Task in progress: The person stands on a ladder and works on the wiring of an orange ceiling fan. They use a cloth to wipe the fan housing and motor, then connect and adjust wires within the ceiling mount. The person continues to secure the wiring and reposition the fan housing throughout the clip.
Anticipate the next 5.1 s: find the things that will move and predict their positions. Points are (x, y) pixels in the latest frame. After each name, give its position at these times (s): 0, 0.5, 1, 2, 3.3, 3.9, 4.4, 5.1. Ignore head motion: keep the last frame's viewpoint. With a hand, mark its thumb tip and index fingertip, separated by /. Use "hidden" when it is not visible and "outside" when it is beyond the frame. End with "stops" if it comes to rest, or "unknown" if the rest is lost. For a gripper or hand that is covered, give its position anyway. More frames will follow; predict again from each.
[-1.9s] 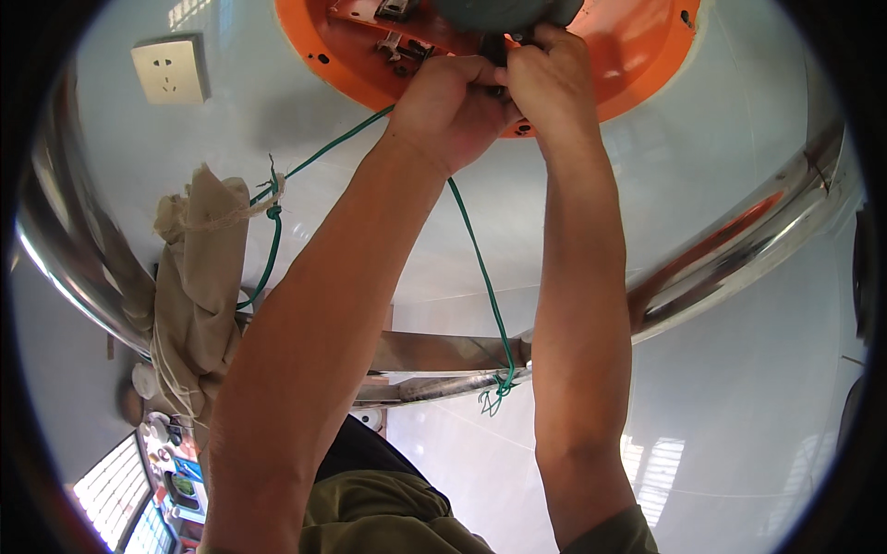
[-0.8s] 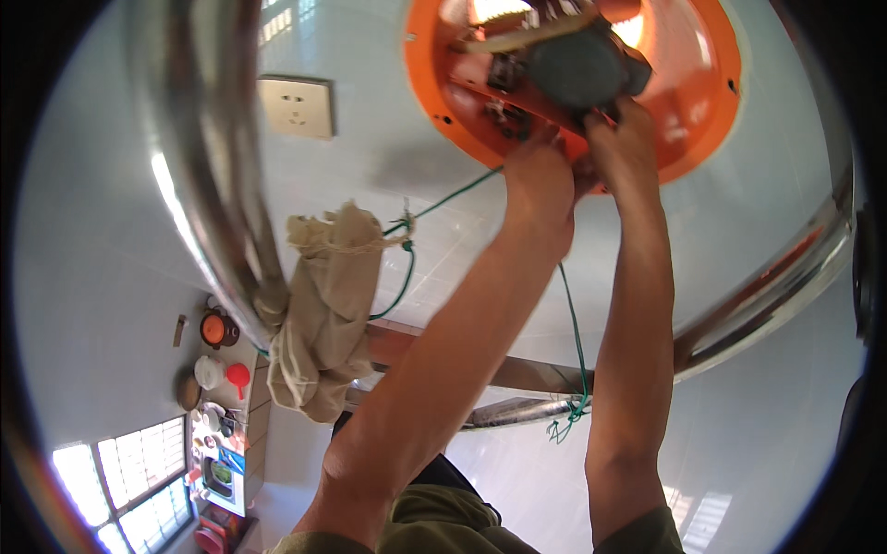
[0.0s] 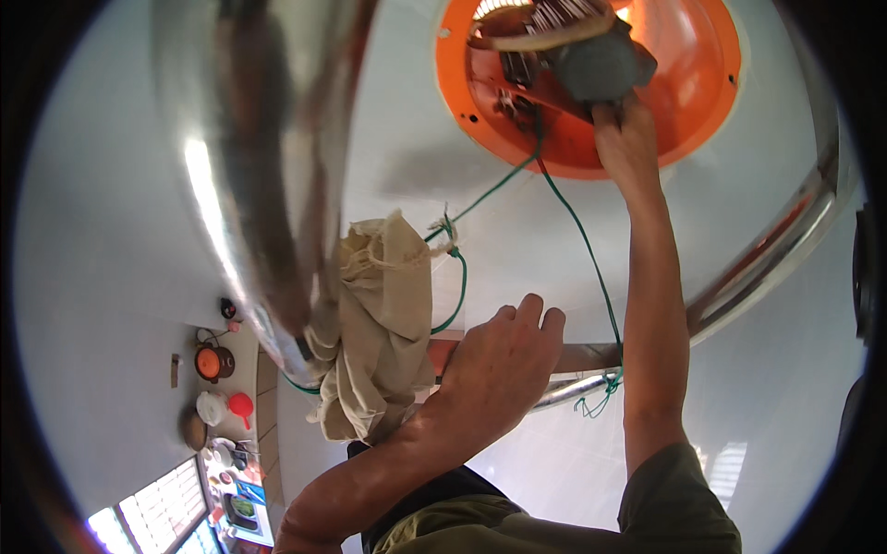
dark grey fan motor: (599, 68) (610, 38) (622, 21) (569, 3) outside (551, 11) (556, 6) outside
left hand: (517, 356)/(534, 333) (550, 347)/(546, 345) (555, 345)/(553, 333) (508, 305)/(530, 291) (559, 74)/(556, 65) (558, 60)/(561, 46) (568, 79)/(569, 52) (560, 94)/(573, 66)
right hand: (600, 105)/(598, 89) (609, 83)/(608, 73) (622, 79)/(613, 65) (592, 48)/(589, 53) (560, 59)/(576, 41) (571, 60)/(579, 53) (577, 69)/(580, 60) (561, 39)/(558, 36)

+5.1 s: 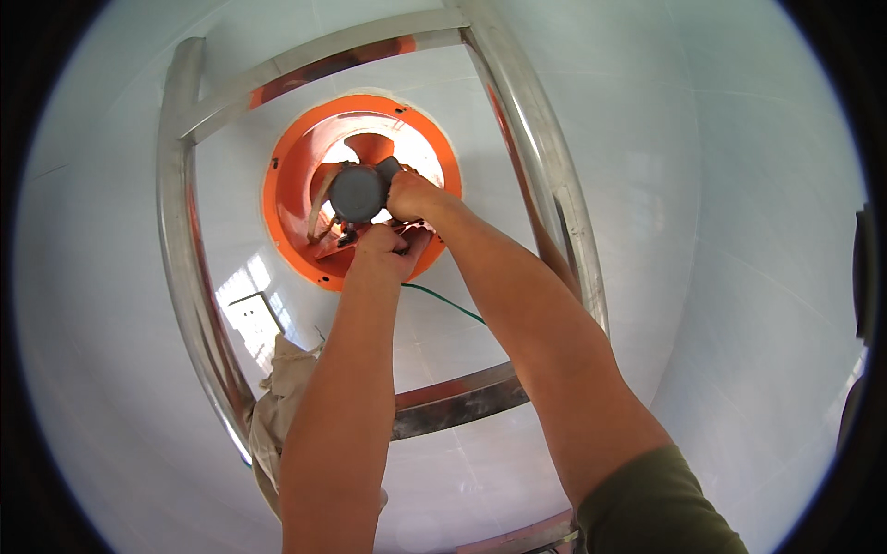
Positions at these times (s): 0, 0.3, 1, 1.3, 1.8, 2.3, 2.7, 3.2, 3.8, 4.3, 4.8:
dark grey fan motor: (358, 194) (357, 192) (363, 189) (359, 191) (368, 194) (370, 185) (365, 189) (370, 188) (368, 186) (370, 186) (379, 194)
left hand: (408, 234)/(410, 211) (384, 247)/(399, 243) (364, 253)/(370, 257) (355, 257)/(365, 247) (372, 253)/(374, 241) (365, 254)/(368, 252) (369, 248)/(373, 246) (355, 191)/(365, 171) (340, 190)/(346, 179) (342, 207)/(343, 199) (350, 226)/(360, 228)
right hand: (395, 202)/(400, 202) (390, 216)/(399, 206) (405, 213)/(405, 207) (396, 212)/(402, 208) (398, 212)/(413, 209) (399, 202)/(408, 198) (408, 210)/(409, 202) (400, 211)/(403, 205) (401, 200)/(406, 201) (399, 199)/(395, 179) (401, 199)/(389, 176)

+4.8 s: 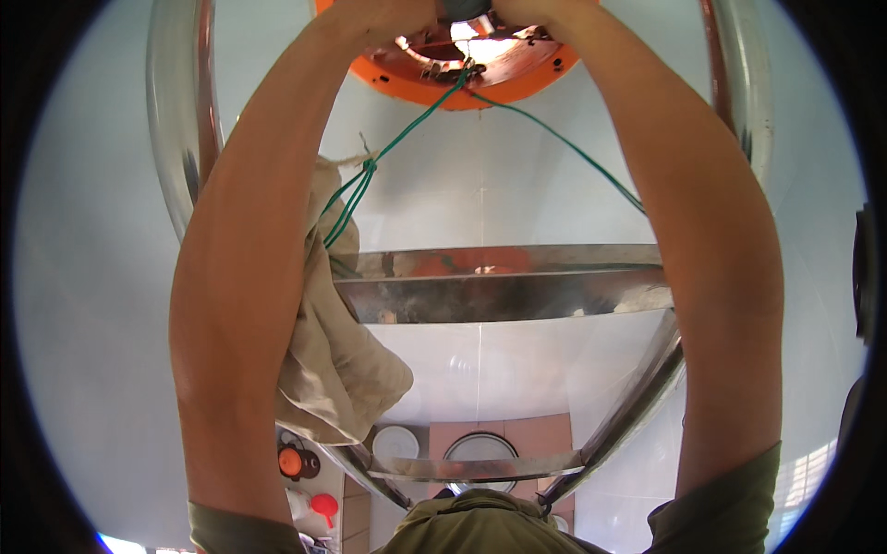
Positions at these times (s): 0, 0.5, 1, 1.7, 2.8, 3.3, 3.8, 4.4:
dark grey fan motor: (464, 6) outside outside (446, 0) (458, 9) stops
left hand: (422, 27)/(433, 33) (427, 18)/(447, 12) (456, 33)/(465, 42) (455, 38)/(467, 39) (518, 77)/(507, 45) (521, 96)/(503, 49) (517, 108)/(502, 53) (496, 84)/(481, 65)
right hand: (488, 21)/outside (503, 21)/(499, 20) (495, 15)/(487, 23) (484, 32)/(488, 25) (494, 31)/(504, 34) (500, 36)/(502, 38) (510, 32)/(506, 34) (500, 40)/(506, 37)

